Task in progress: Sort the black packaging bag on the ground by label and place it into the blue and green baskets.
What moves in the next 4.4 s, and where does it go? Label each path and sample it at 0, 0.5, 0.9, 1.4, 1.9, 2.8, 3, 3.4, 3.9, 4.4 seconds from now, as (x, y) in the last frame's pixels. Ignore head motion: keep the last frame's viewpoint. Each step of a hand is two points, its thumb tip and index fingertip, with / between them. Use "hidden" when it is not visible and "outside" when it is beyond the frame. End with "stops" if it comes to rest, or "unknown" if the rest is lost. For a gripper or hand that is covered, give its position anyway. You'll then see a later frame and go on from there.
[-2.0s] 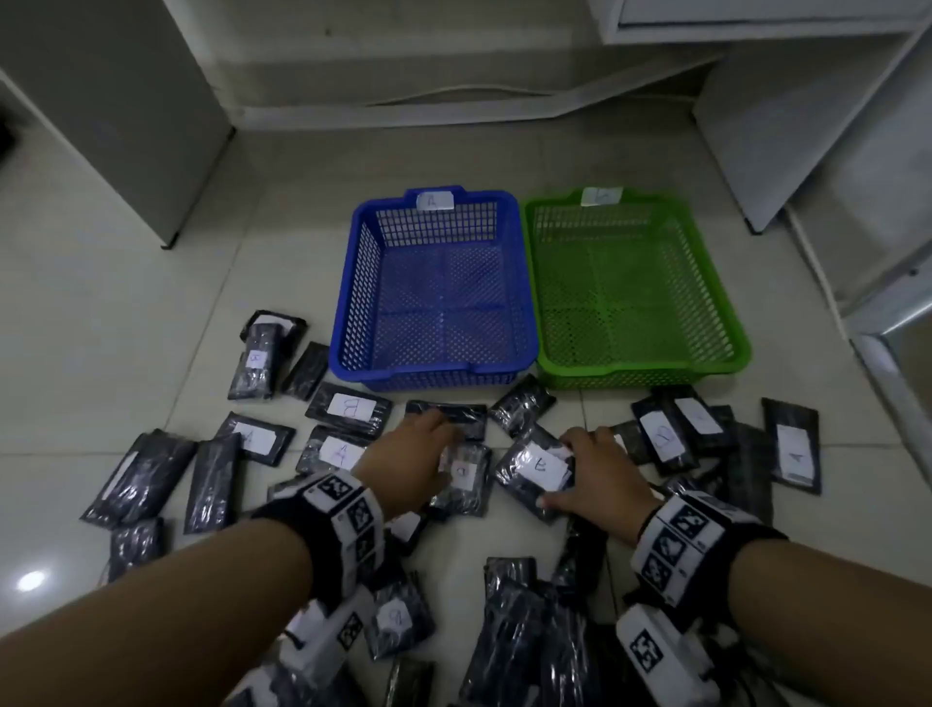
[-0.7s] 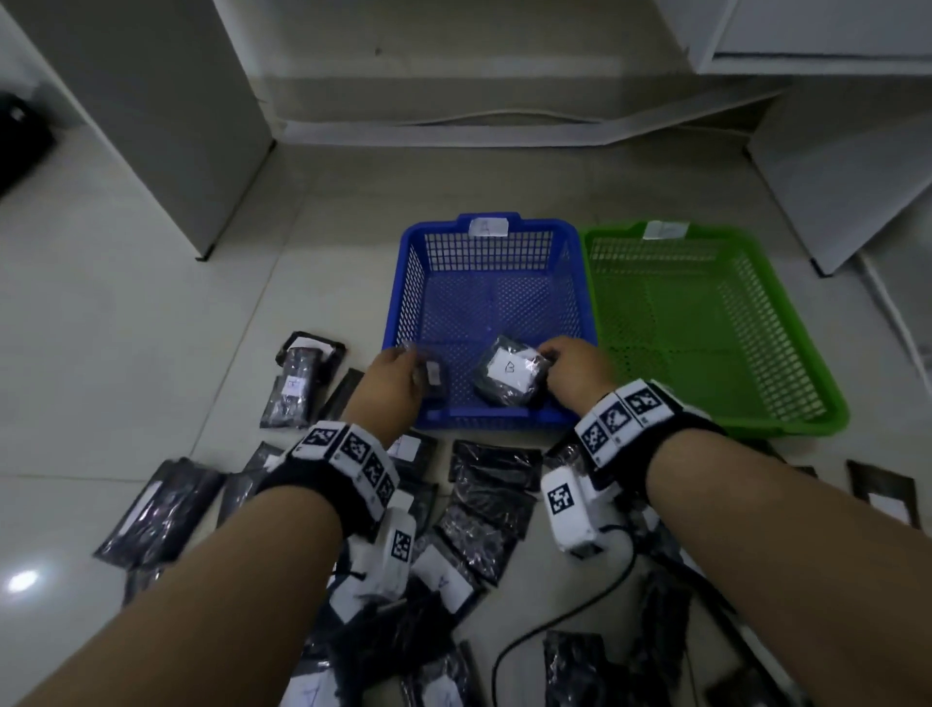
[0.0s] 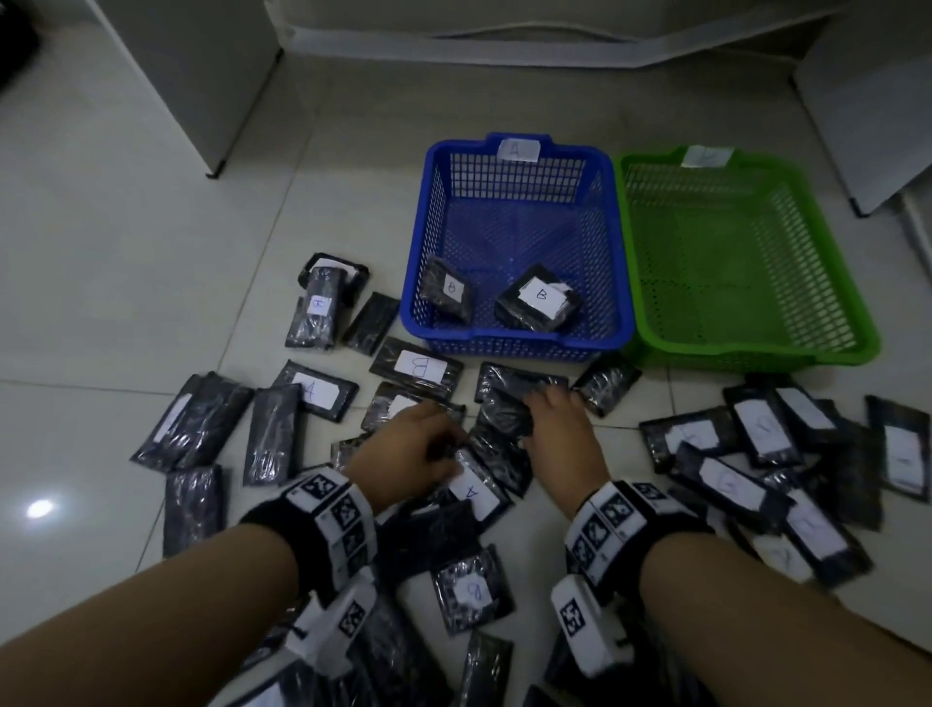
black bag labelled A: (473, 488) (478, 473) (516, 394) (625, 319) (689, 296) (666, 297) (652, 292) (591, 282) (486, 304) (493, 315)
black bag with white label: (505, 413) (535, 404) (617, 349) (736, 317) (773, 319) (749, 314) (744, 312) (697, 301) (617, 287) (597, 297)
left hand: (457, 470)/(460, 437) (470, 444)/(464, 431) (496, 380)/(502, 363) (595, 319)/(608, 295) (663, 293)/(670, 269) (639, 288)/(632, 268) (624, 286)/(615, 266) (563, 276)/(555, 258) (457, 294)/(460, 274) (467, 299)/(472, 284)
right hand: (523, 434)/(525, 390) (556, 419)/(530, 382) (640, 353)/(624, 311) (761, 324)/(755, 296) (795, 328)/(790, 301) (772, 325)/(773, 295) (767, 320)/(766, 291) (718, 309)/(714, 283) (637, 295)/(634, 268) (619, 303)/(613, 276)

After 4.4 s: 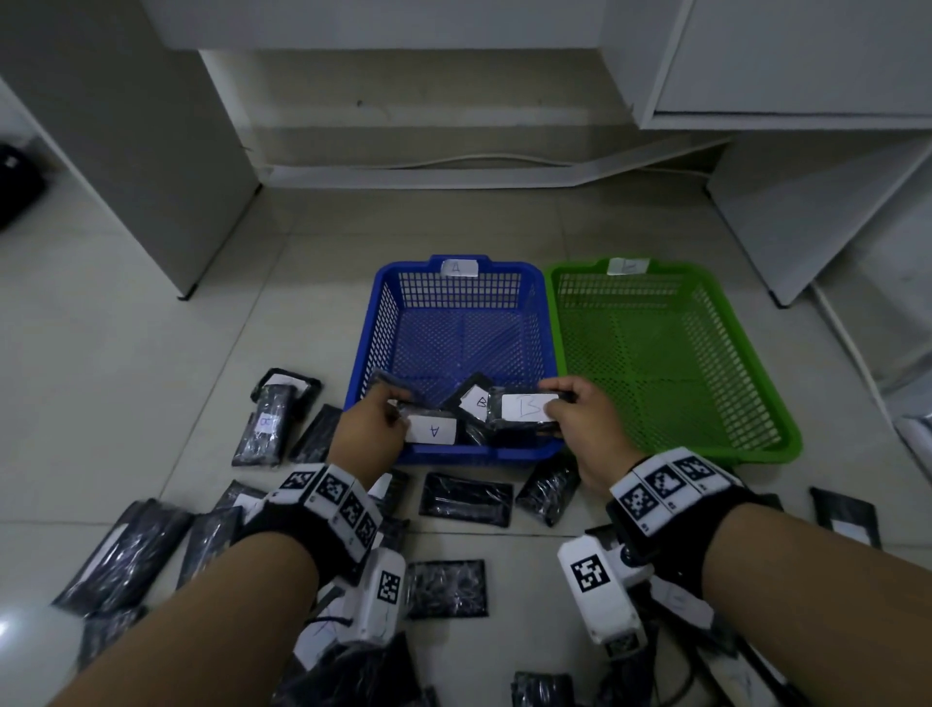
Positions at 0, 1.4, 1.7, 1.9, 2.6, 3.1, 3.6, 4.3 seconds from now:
small black bag labelled B: hidden (431, 372) (506, 370) (545, 382) (612, 416) (616, 430) stops
square black bag labelled B: (472, 402) (472, 402) (477, 402) (481, 401) (490, 400) (565, 367) (661, 375) (666, 392)
black bag with white label: (524, 408) (580, 369) (610, 396) (604, 423) hidden hidden hidden hidden
left hand: (402, 416)/(407, 400) (427, 406)/(400, 362) (501, 412)/(480, 356) (537, 427)/(524, 361) (505, 427)/(469, 376) (584, 408)/(562, 319) (609, 464)/(605, 436) (575, 458)/(585, 431)
right hand: (547, 412)/(538, 388) (609, 379)/(603, 357) (640, 404)/(623, 382) (592, 381)/(586, 381) (645, 417)/(636, 409) (587, 368)/(596, 363) (694, 388)/(689, 391) (665, 410)/(659, 401)

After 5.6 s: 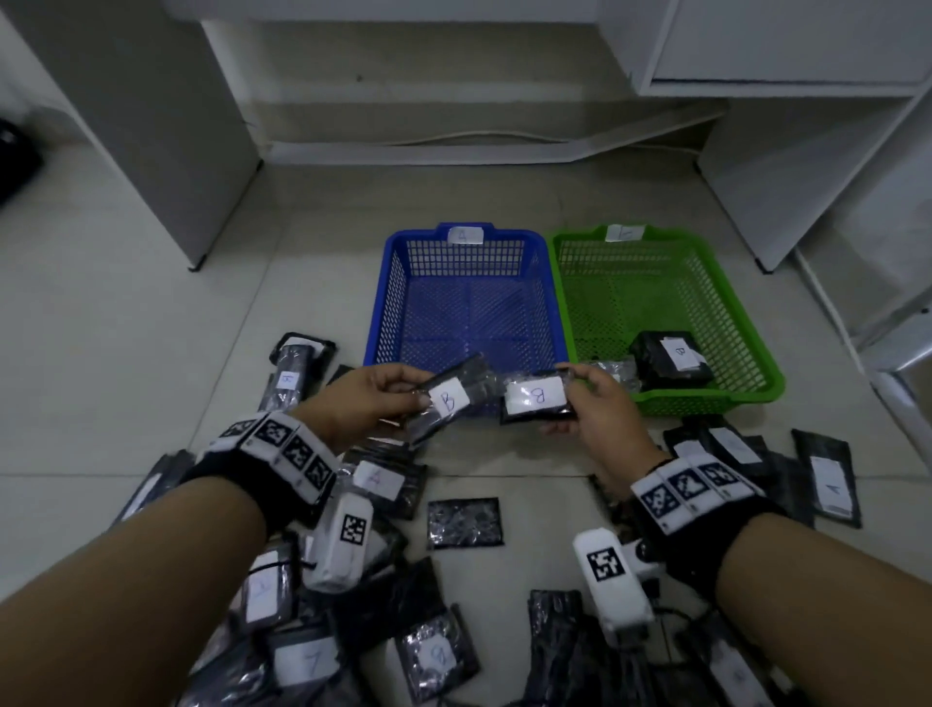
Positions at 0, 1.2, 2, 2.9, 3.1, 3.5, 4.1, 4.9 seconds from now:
black bag labelled B: (450, 396) (593, 342) (583, 345) stops
black bag labelled B: (536, 395) (660, 352) (650, 355) (650, 355) (650, 355) hidden hidden hidden
black bag labelled B: (614, 489) (614, 489) (619, 478) (602, 350) (591, 331) (610, 343) (604, 330) (604, 330)
black bag labelled B: (675, 509) (675, 509) (660, 526) (691, 345) (673, 333) (668, 321) stops
black bag labelled B: (687, 446) (687, 446) (687, 446) (687, 446) (687, 446) (687, 446) (684, 453) (630, 388)
black bag labelled A: (732, 445) (732, 445) (732, 445) (732, 445) (732, 445) (732, 445) (734, 443) (722, 397)
left hand: (427, 407)/(438, 389) (593, 355)/(593, 328) (616, 485)/(611, 452) (609, 346)/(592, 333) (609, 340)/(588, 320) (657, 368)/(662, 354) (711, 469)/(658, 434) (638, 396)/(627, 360)
right hand: (563, 383)/(551, 376) (698, 368)/(693, 353) (673, 546)/(661, 515) (717, 356)/(719, 345) (722, 361)/(716, 338) (784, 387)/(775, 379) (731, 468)/(742, 446) (724, 399)/(716, 402)

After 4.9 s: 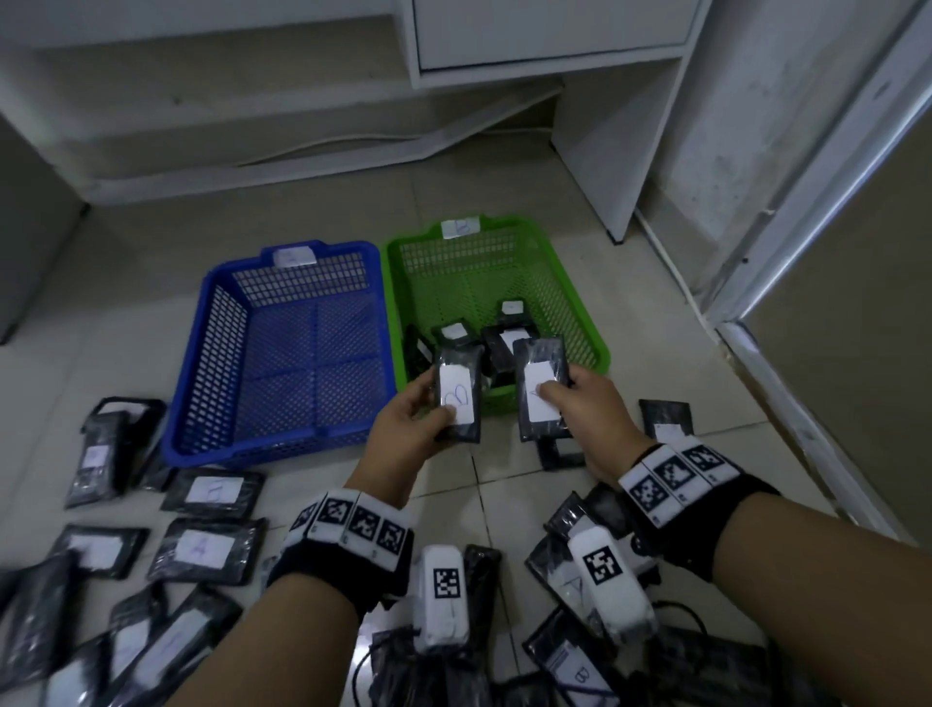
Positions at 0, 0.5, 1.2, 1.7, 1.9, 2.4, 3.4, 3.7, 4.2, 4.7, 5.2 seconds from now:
small shiny black bag labelled B: (307, 574) (307, 574) (307, 574) (307, 574) (285, 578) (257, 529) (332, 395) (408, 357) (485, 345) (496, 374) hidden
black bag labelled B: (457, 394) (457, 368) stops
black bag labelled A: (540, 388) (496, 379) (314, 400) (299, 412) (299, 412) (299, 412) (299, 412) hidden hidden hidden hidden
wide black bag labelled A: (207, 550) (207, 550) (219, 547) (228, 545) (246, 539) (246, 537) (252, 402) (323, 395) (337, 400) stops
black bag labelled A: (559, 453) (559, 453) (559, 453) (559, 453) (559, 453) (559, 453) (559, 453) (559, 453) (559, 453) (577, 441) (562, 443)
left hand: (450, 405)/(442, 368) (380, 408)/(386, 392) (239, 454)/(255, 432) (165, 559)/(190, 519) (197, 589)/(207, 530) (199, 573)/(197, 510) (194, 433)/(196, 397) (283, 409)/(270, 377) (371, 435)/(373, 421) (533, 468)/(546, 459) (554, 467)/(541, 459)
right hand: (540, 390)/(539, 393) (490, 379)/(499, 385) (343, 396)/(332, 387) (261, 513)/(246, 509) (303, 581)/(294, 547) (261, 552)/(264, 529) (350, 410)/(339, 372) (420, 370)/(415, 336) (506, 358)/(502, 321) (638, 424)/(622, 419) (633, 514)/(639, 464)

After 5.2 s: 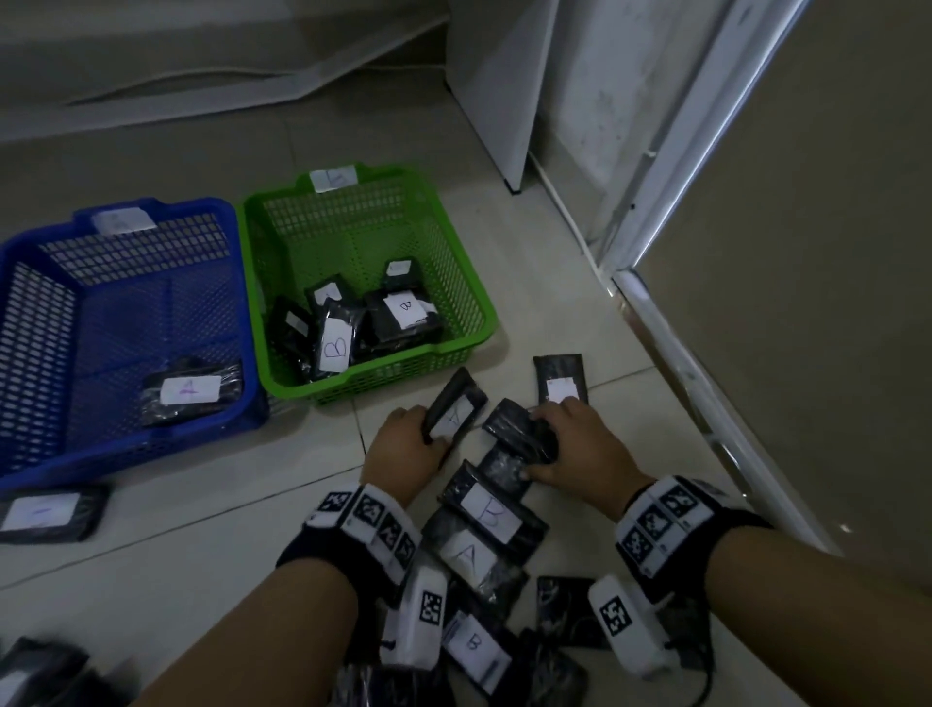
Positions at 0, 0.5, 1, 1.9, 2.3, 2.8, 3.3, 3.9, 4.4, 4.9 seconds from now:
black bag labelled B: (44, 513) (44, 513) (44, 513) (44, 513) (44, 513) (44, 513) (36, 520) (10, 487) (234, 408) (327, 306)
black bag labelled A: (454, 410) (405, 389) (341, 375) (182, 370) (161, 360) (96, 388) stops
long black bag labelled B: (520, 430) (492, 380) (434, 370) (332, 340) stops
black bag labelled A: outside outside outside outside outside outside outside outside (104, 402) (182, 373)
left hand: (446, 436)/(433, 428) (413, 426)/(412, 419) (343, 406)/(339, 400) (154, 407)/(123, 376) (99, 401)/(103, 387) outside outside outside (33, 399)/(38, 378) (158, 397)/(170, 392)
right hand: (526, 473)/(533, 422) (500, 391)/(492, 378) (438, 375)/(431, 365) (350, 337)/(339, 320) (293, 371)/(276, 367) (37, 497)/(23, 494) (83, 550)/(46, 533) outside (236, 420)/(223, 402) (357, 329)/(355, 294)

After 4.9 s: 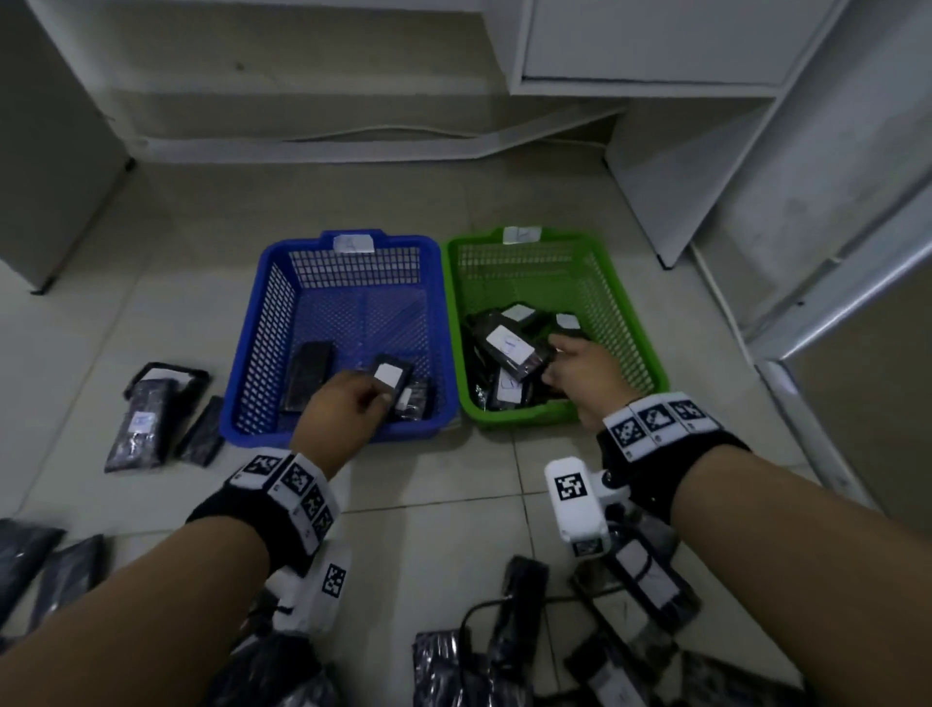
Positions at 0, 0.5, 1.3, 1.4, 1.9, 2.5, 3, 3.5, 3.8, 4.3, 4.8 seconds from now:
long black bag labelled A: (694, 453) (691, 458) (728, 457) (708, 445) (459, 368) (400, 385) stops
long black bag labelled B: (650, 576) (650, 576) (654, 538) (633, 509) (429, 486) (488, 374) (532, 365) stops
shiny black bag labelled A: (615, 608) (615, 608) (615, 608) (615, 608) (615, 608) (615, 608) (615, 608) (615, 608) (615, 608) (624, 619) (547, 478)
small black bag labelled A: (672, 534) (672, 534) (672, 534) (672, 534) (672, 534) (672, 534) (672, 534) (672, 534) (662, 535) (689, 500) (662, 440)
left hand: (383, 398)/(388, 395) (568, 483)/(587, 475) (628, 523)/(622, 508) (603, 497)/(603, 487) (391, 481)/(377, 475) (448, 377)/(453, 374) (467, 396)/(464, 363) (507, 422)/(506, 409) (580, 504)/(589, 496) (596, 613)/(631, 575) (539, 508)/(537, 455)
right hand: (549, 374)/(546, 342) (697, 479)/(718, 471) (742, 477)/(734, 465) (726, 468)/(716, 457) (467, 384)/(476, 372) (596, 400)/(573, 385) (623, 425)/(604, 389) (650, 452)/(628, 416) (644, 567)/(632, 499) (678, 495)/(664, 479) (662, 431)/(659, 418)

